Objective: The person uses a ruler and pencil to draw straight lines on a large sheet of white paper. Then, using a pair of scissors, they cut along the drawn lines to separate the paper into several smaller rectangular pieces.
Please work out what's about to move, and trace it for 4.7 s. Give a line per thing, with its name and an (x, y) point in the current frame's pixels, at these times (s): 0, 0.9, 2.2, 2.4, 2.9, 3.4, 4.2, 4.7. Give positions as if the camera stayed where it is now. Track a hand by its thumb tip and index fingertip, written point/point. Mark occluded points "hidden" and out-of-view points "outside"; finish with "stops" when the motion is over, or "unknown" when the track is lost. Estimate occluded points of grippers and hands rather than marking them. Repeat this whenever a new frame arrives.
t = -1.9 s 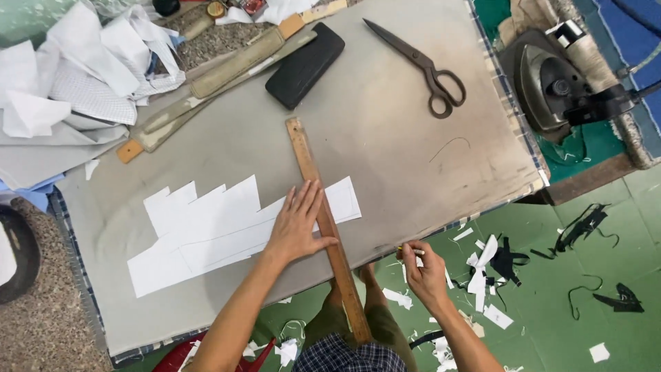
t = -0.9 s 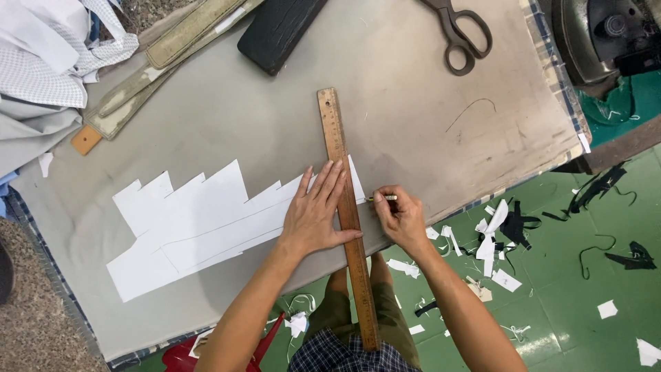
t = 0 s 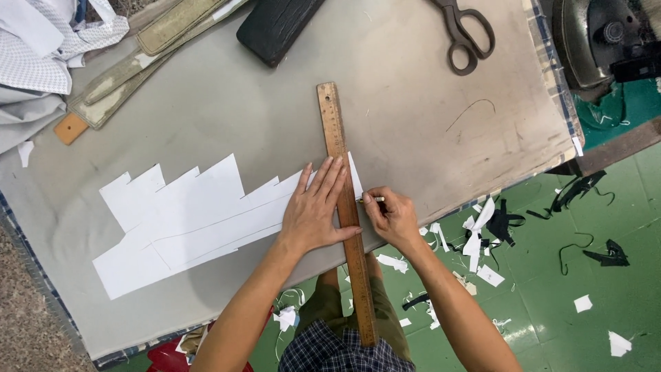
wooden ruler: (348, 214) (349, 213) (207, 251) (197, 285) (197, 279) (197, 278) (203, 282) (252, 229)
short yellow pencil: (372, 199) (369, 197) hidden hidden (173, 263) (177, 259) (212, 276) (359, 300)
left hand: (361, 231)/(348, 167) (360, 231)/(347, 169) (203, 294)/(126, 260) (184, 304)/(120, 268) (179, 303)/(137, 256) (180, 301)/(137, 255) (179, 309)/(144, 259) (223, 270)/(183, 249)
right hand: (367, 196)/(368, 198) (362, 197)/(362, 194) (272, 324)/(265, 313) (233, 323)/(228, 312) (168, 258)/(175, 260) (169, 256)/(179, 258) (207, 273)/(212, 273) (352, 301)/(351, 286)

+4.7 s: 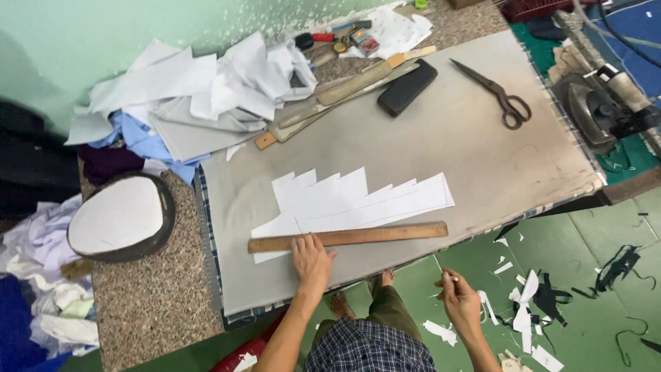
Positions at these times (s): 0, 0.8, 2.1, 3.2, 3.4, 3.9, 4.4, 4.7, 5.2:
wooden ruler: (348, 237) (331, 153) (353, 83) stops
short yellow pencil: (452, 277) (401, 125) (358, 99) stops
large dark scissors: (497, 92) (497, 92) (487, 108) (453, 295) (448, 292) (439, 265) (438, 259) stops
white paper sheet with stepped edge: (346, 205) (346, 205) (344, 194) (362, 176) (360, 172) stops
left hand: (338, 252)/(311, 232) (331, 156)/(328, 156) (381, 200)/(358, 180) (423, 198)/(419, 173) (446, 208)/(455, 188) (443, 204)/(456, 189) stops
right hand: (446, 280)/(442, 272) (411, 117)/(406, 121) (495, 135)/(499, 117) (442, 316)/(435, 318) (442, 316)/(430, 318) (429, 284)/(418, 291) (428, 277)/(417, 286) stops

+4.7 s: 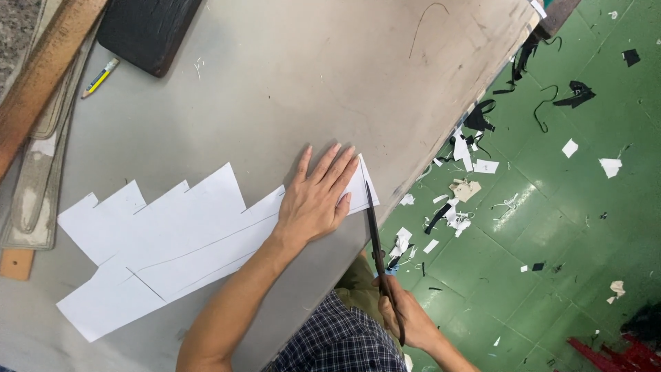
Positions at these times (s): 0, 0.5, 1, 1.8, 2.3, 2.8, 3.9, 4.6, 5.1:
large dark scissors: (380, 261) (380, 260) (379, 259) (379, 258) (380, 260) (376, 236) (458, 201) (414, 27) (425, 28)
white paper sheet with stepped edge: (202, 242) (203, 241) (202, 241) (203, 239) (202, 238) (202, 238) (191, 254) (290, 216) (317, 205)
left hand: (350, 192)/(358, 157) (349, 192)/(357, 157) (349, 192)/(358, 156) (349, 191)/(357, 156) (349, 191)/(357, 155) (349, 191)/(353, 154) (353, 195)/(354, 158) (329, 126)/(314, 161) (239, 292)/(235, 287)
right hand: (378, 300)/(370, 290) (378, 299)/(371, 291) (379, 298)/(372, 292) (377, 298)/(372, 294) (383, 301)/(373, 295) (376, 276)/(368, 269) (427, 235)/(434, 231) (422, 76)/(432, 58) (433, 79)/(437, 64)

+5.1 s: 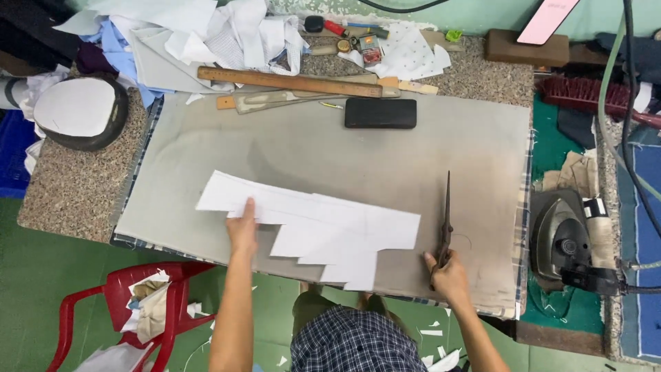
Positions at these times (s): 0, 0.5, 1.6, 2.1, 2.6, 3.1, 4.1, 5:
large dark scissors: (446, 232) (421, 263) (342, 341) (334, 305) (336, 305) (333, 303) (332, 335) (334, 310)
white paper sheet with stepped edge: (318, 223) (293, 212) (290, 195) (288, 196) (286, 197) (285, 209) stops
left hand: (251, 200)/(249, 201) (314, 220)/(311, 196) (324, 213)/(322, 187) (323, 215)/(320, 187) (322, 217)/(318, 188) (320, 231)/(317, 202) (327, 231)/(333, 205) (326, 228)/(333, 204)
right hand: (426, 254)/(438, 257) (405, 291)/(405, 292) (334, 369)/(331, 366) (322, 329)/(321, 326) (322, 333)/(321, 340) (321, 329)/(320, 330) (316, 361)/(317, 367) (321, 334)/(320, 341)

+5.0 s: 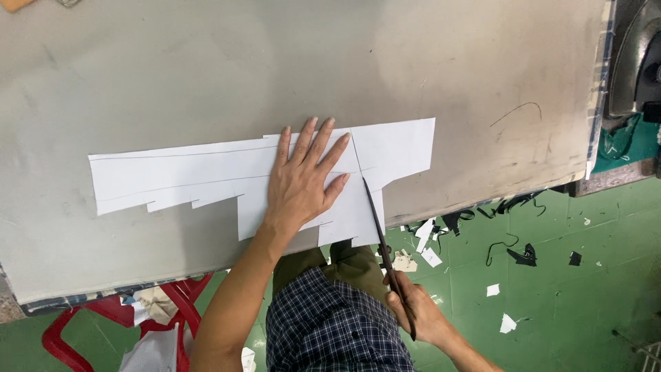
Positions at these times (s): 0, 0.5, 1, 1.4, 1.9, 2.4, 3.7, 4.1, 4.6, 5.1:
large dark scissors: (386, 256) (384, 240) (383, 236) (383, 236) (385, 240) (381, 216) (519, 273) (552, 235) (533, 191) (478, 181)
white paper sheet with stepped edge: (281, 179) (278, 181) (275, 184) (275, 185) (274, 186) (272, 183) (286, 220) (281, 204) (431, 124) (355, 136)
left hand: (348, 173)/(347, 133) (348, 174)/(342, 131) (348, 177)/(344, 135) (348, 178)/(344, 135) (349, 179)/(343, 136) (351, 178)/(344, 133) (452, 239)/(466, 206) (289, 170)/(261, 132) (317, 98)/(314, 83) (254, 149)/(218, 130)
right hand: (390, 297)/(383, 292) (386, 280)/(376, 271) (385, 277)/(376, 272) (381, 279)/(375, 273) (387, 283)/(377, 276) (378, 261)/(372, 258) (477, 291)/(481, 281) (516, 260)/(513, 251) (522, 228)/(510, 228) (463, 216)/(453, 212)

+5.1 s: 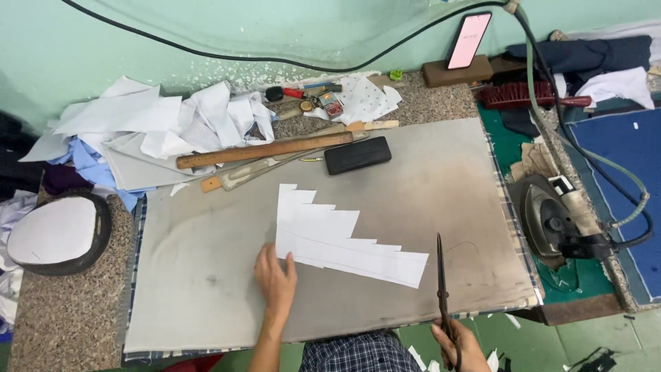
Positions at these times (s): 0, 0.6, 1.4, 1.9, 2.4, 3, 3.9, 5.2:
large dark scissors: (443, 297) (440, 285) (507, 266) (480, 283) (446, 274) (491, 285) (459, 290) (458, 289)
white paper sheet with stepped edge: (336, 244) (327, 236) (343, 267) (353, 277) (345, 274) (333, 269) (328, 272) (329, 275)
left hand: (289, 255)/(274, 244) (325, 246)/(303, 222) (417, 279)/(384, 267) (421, 294)/(389, 286) (443, 302)/(413, 289) (392, 288)/(361, 284) (386, 286)/(361, 279) (385, 286)/(361, 279)
right hand: (434, 324)/(431, 325) (437, 315)/(436, 317) (526, 307)/(519, 295) (508, 317)/(494, 308) (478, 302)/(470, 296) (527, 300)/(517, 295) (484, 307)/(481, 307) (482, 308)/(484, 306)

